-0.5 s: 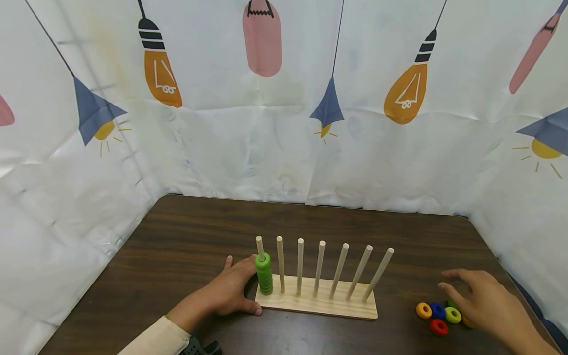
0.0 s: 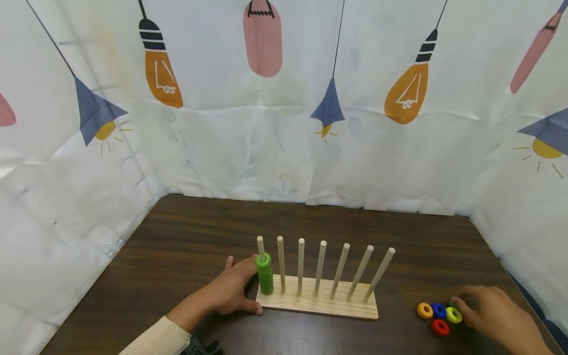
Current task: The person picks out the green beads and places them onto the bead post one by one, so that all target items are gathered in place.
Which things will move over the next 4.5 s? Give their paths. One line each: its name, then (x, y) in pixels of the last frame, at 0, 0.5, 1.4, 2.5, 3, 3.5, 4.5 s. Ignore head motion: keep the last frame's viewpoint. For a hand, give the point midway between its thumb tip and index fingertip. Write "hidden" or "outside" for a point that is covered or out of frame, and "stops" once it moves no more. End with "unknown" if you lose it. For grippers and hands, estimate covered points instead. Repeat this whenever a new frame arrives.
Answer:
green ring bead: hidden hidden (441, 289) (420, 253) (418, 244) (412, 246) (394, 251)
right hand: (447, 305) (448, 307) (431, 292) (411, 258) (409, 249) (403, 251) (384, 254)

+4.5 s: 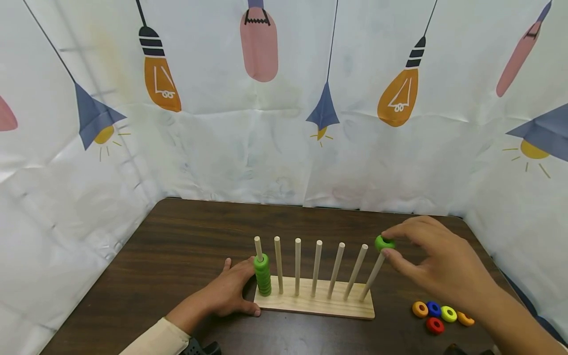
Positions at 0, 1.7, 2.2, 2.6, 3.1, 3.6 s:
green ring bead: (384, 244) (339, 241) (325, 239) (314, 238) (301, 237) hidden
right hand: (377, 252) (332, 248) (317, 246) (305, 244) (290, 243) unknown

